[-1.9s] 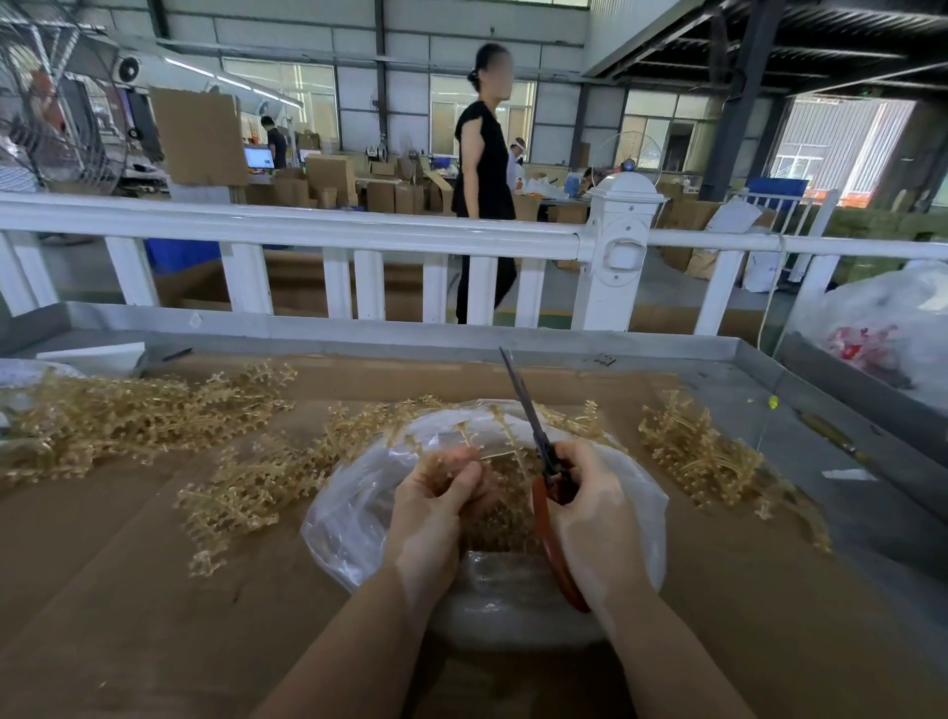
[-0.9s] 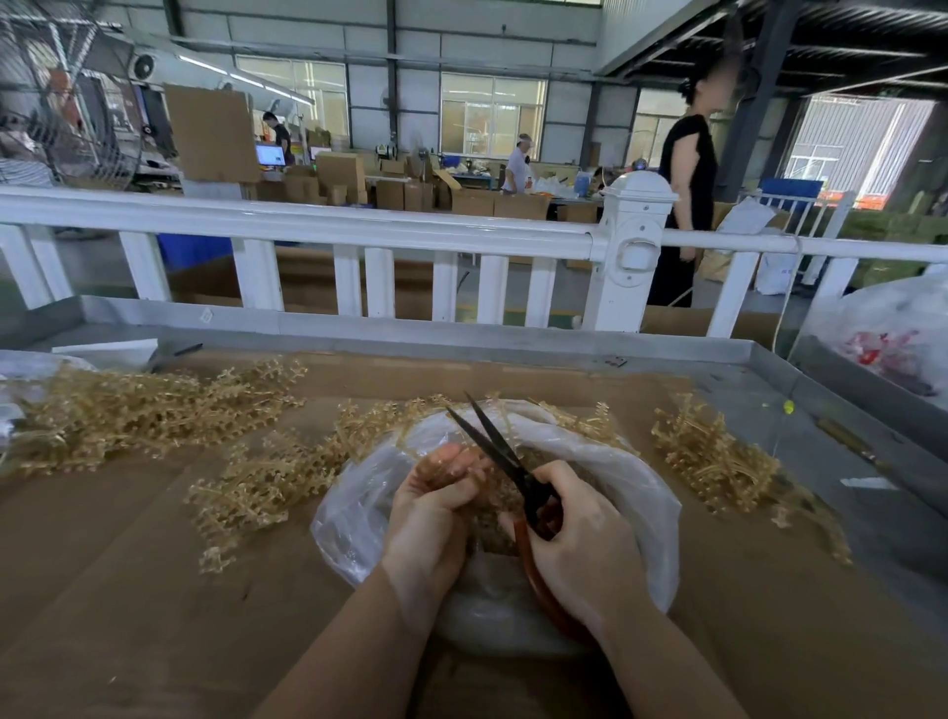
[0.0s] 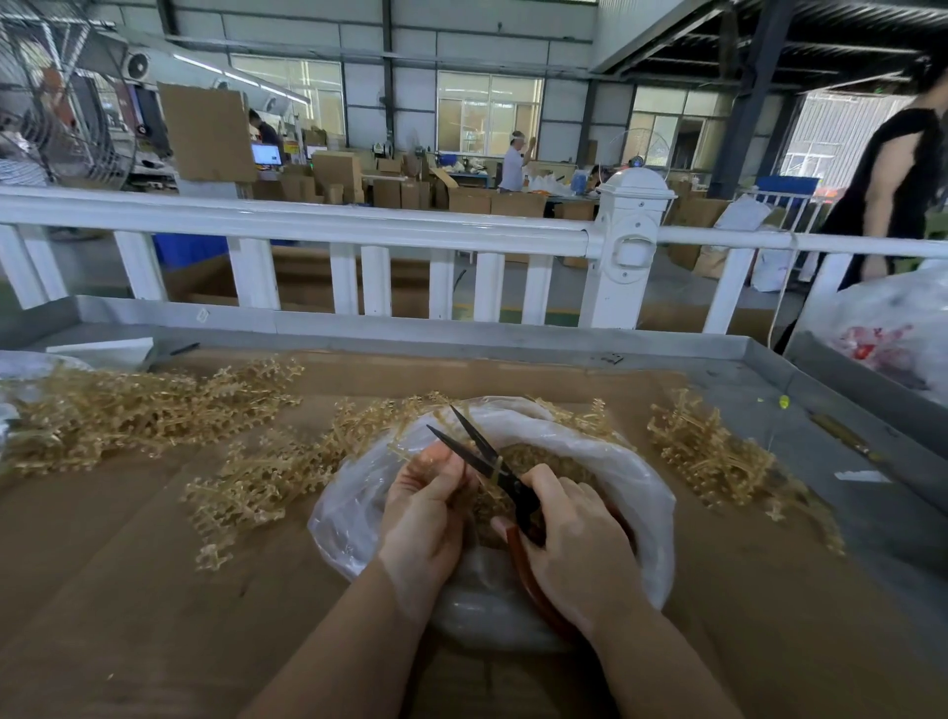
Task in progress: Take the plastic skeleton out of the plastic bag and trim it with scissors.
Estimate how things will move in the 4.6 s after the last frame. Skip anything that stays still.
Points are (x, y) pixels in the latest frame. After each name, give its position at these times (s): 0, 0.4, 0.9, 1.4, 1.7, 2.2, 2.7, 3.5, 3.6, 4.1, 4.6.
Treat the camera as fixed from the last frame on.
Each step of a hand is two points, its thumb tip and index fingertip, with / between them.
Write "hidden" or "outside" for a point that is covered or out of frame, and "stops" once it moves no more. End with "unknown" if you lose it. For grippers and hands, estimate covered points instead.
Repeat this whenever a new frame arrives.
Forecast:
left hand: (463, 459)/(455, 451) (465, 458)/(454, 452) (466, 460)/(453, 456) (465, 461)/(447, 441) (457, 461)/(463, 434) (469, 464)/(470, 434) (462, 455)/(462, 450) (456, 454)/(458, 444) (457, 453)/(462, 443) (465, 458)/(472, 452) (462, 453)/(470, 455)
right hand: (495, 512)/(513, 469) (498, 512)/(513, 464) (494, 518)/(513, 475) (485, 525)/(518, 495) (489, 533)/(515, 502) (495, 529)/(522, 502) (488, 534)/(520, 498) stops

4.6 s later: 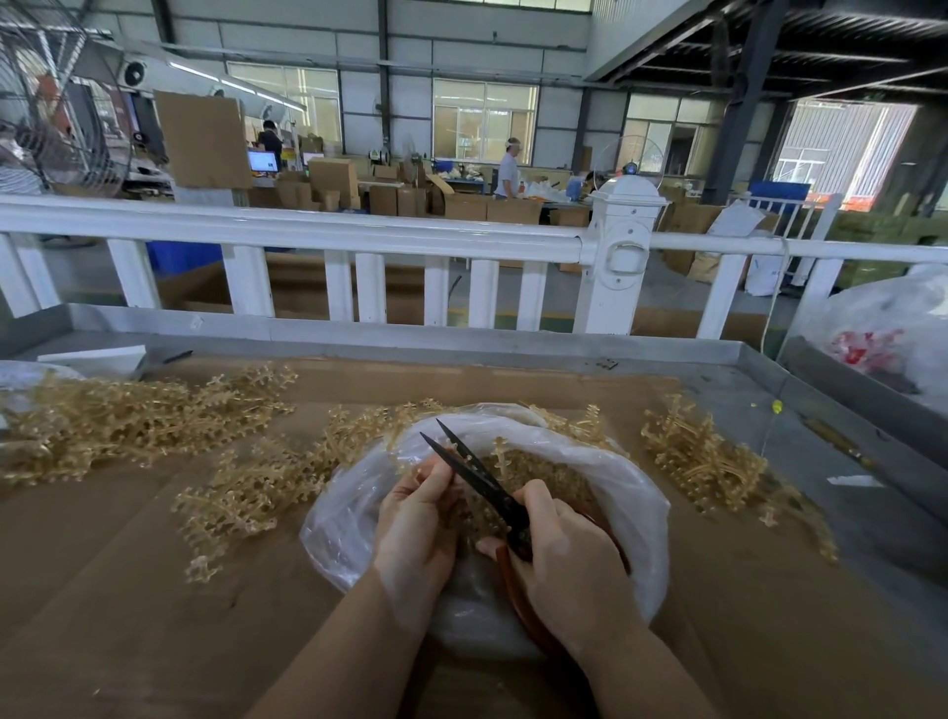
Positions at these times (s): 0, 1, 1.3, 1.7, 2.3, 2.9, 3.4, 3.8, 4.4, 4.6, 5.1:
red-handled scissors: (515, 514) (515, 512) (514, 509) (517, 501) (521, 498) (528, 483) (532, 472) (528, 503) (524, 510) stops
left hand: (454, 461)/(463, 462) (444, 457)/(448, 455) (448, 464)/(452, 460) (468, 473)/(466, 475) (461, 462)/(458, 467) (451, 481)/(463, 460) (461, 457)/(440, 460) (477, 491)/(468, 454) (483, 502)/(473, 460) stops
right hand: (475, 537)/(507, 509) (471, 530)/(506, 502) (474, 527)/(506, 493) (478, 521)/(509, 491) (480, 519)/(514, 493) (492, 503)/(524, 483) (495, 488)/(527, 461) (494, 514)/(524, 480) (493, 521)/(522, 483) stops

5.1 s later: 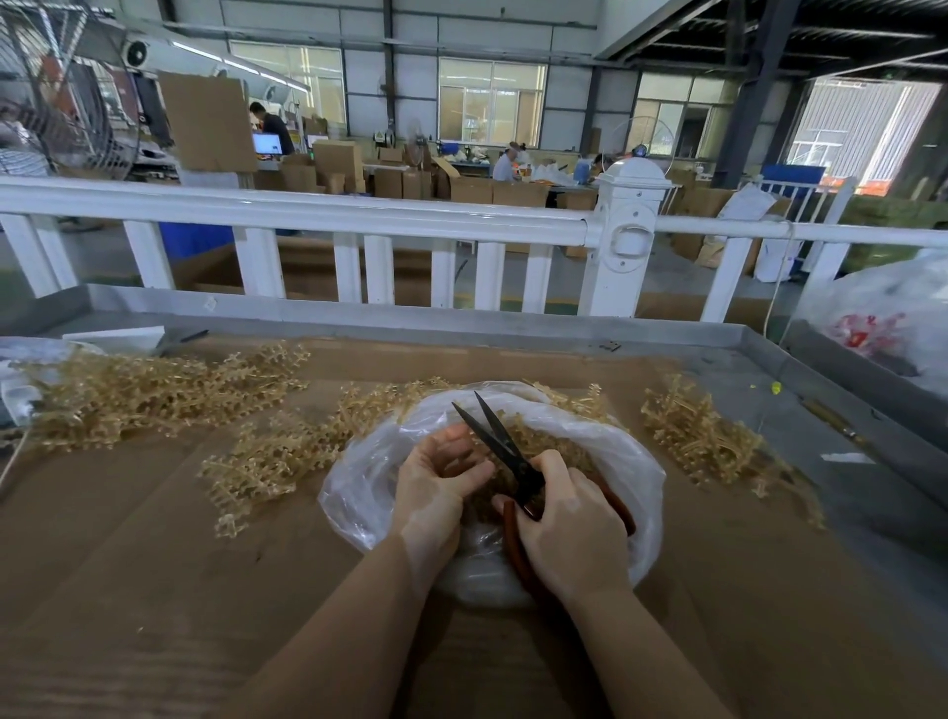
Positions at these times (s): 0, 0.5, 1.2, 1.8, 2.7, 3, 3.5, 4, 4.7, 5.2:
golden plastic skeleton sprig: (472, 448) (467, 438) (466, 422) (466, 422) (464, 420) (462, 421) (461, 423) (468, 431) stops
left hand: (491, 471)/(474, 430) (481, 456)/(465, 423) (469, 441)/(458, 419) (475, 447)/(465, 425) (467, 432)/(470, 428) (465, 443)/(472, 428) (471, 441)/(479, 431) (475, 442)/(474, 437) (478, 447)/(479, 433) (463, 449)/(467, 417)
right hand: (499, 489)/(527, 458) (498, 488)/(527, 456) (494, 490)/(520, 468) (488, 484)/(517, 464) (486, 489)/(516, 463) (486, 491)/(514, 458) (479, 487)/(511, 461) (480, 491)/(512, 463) (485, 494)/(515, 472) (483, 499)/(513, 461)

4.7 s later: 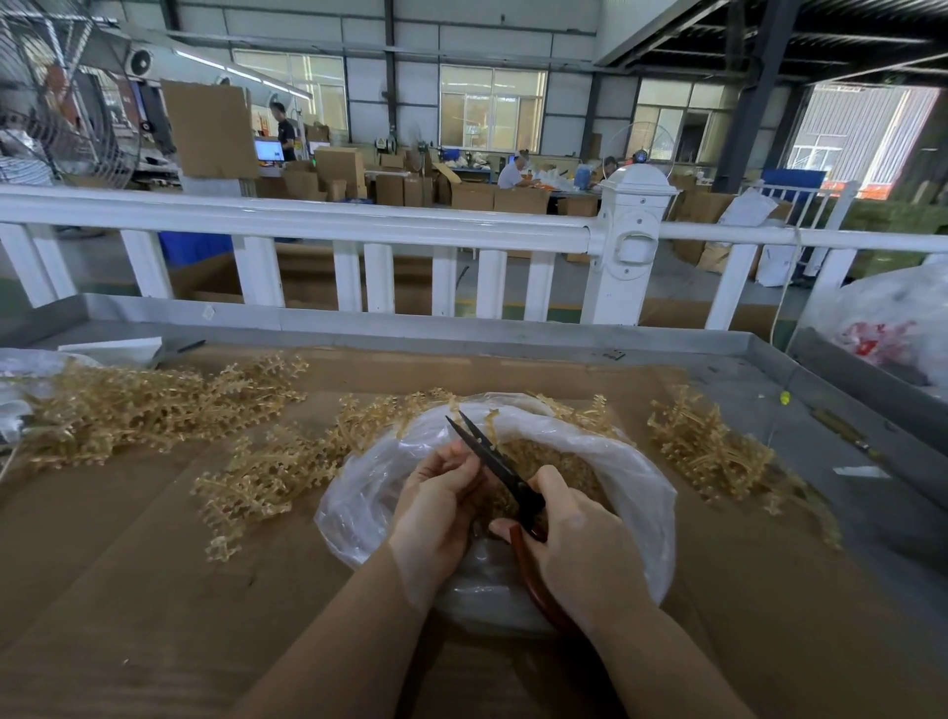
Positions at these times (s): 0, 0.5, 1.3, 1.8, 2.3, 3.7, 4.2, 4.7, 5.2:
left hand: (479, 464)/(481, 450) (465, 466)/(468, 432) (472, 467)/(457, 464) (466, 465)/(467, 442) (472, 462)/(450, 467) (471, 466)/(468, 452) (473, 463)/(470, 452) (468, 456)/(480, 444) (467, 461)/(468, 455)
right hand: (487, 515)/(518, 491) (485, 520)/(516, 479) (490, 526)/(519, 491) (493, 522)/(519, 491) (496, 522)/(524, 488) (500, 524)/(527, 480) (497, 521)/(522, 481) (488, 512)/(519, 492) (497, 513)/(518, 471)

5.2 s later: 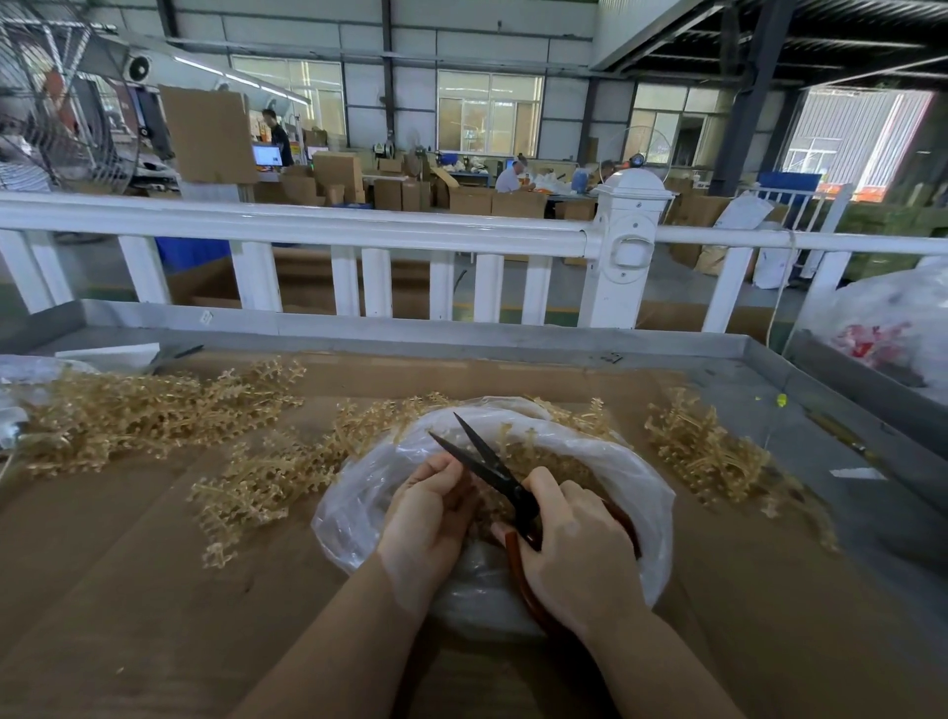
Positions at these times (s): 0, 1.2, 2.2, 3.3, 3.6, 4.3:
golden plastic skeleton sprig: (472, 463) (464, 463) (469, 465) (472, 471) (469, 469) (449, 403)
left hand: (465, 465)/(465, 459) (456, 454)/(469, 448) (461, 459)/(461, 463) (469, 462)/(474, 467) (455, 453)/(465, 456) (414, 345)/(415, 335)
right hand: (494, 517)/(516, 475) (476, 519)/(503, 487) (495, 513)/(503, 484) (500, 507)/(507, 485) (504, 500)/(517, 476) (510, 503)/(528, 469)

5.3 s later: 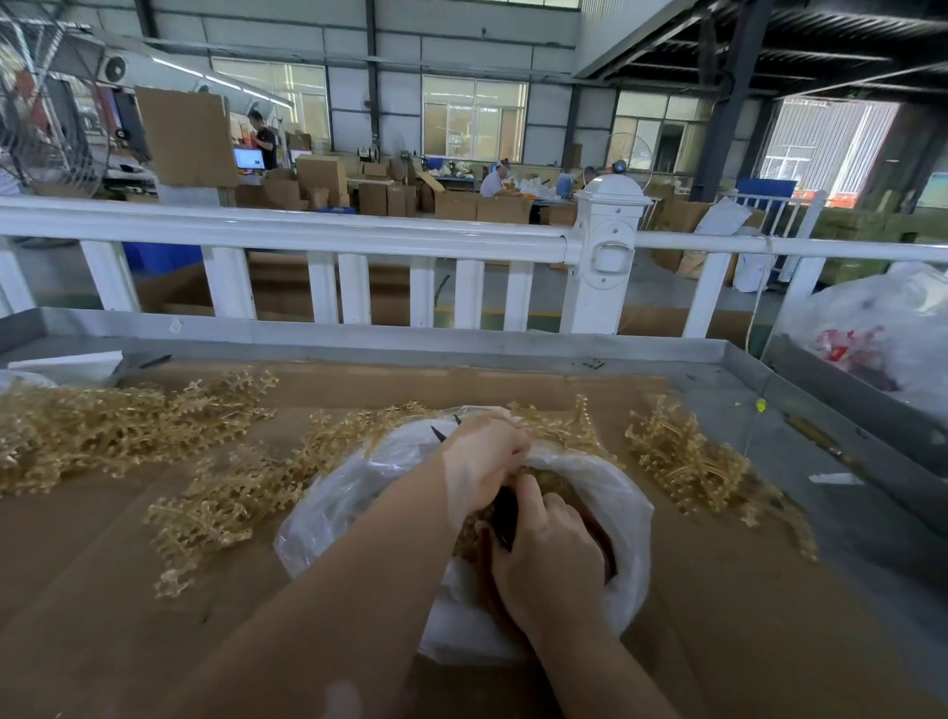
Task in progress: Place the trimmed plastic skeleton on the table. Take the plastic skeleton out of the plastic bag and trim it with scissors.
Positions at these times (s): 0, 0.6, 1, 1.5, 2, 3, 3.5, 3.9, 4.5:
bunch of golden plastic sprigs: (344, 434) (344, 434) (344, 434) (347, 431) (389, 402) (399, 467) (409, 501) (401, 475) (399, 482)
left hand: (520, 435)/(517, 441) (557, 428)/(559, 430) (398, 397)/(409, 391) (330, 417)/(350, 413) (359, 376)/(370, 371) (399, 431)/(388, 408) (421, 462)/(389, 426) (407, 435)/(379, 429) (375, 412)/(387, 437)
right hand: (487, 511)/(505, 468) (483, 552)/(513, 503) (475, 517)/(507, 491) (472, 512)/(502, 483) (477, 512)/(507, 486) (477, 518)/(506, 489) (479, 522)/(511, 495) (477, 511)/(506, 479) (476, 509)/(504, 476)

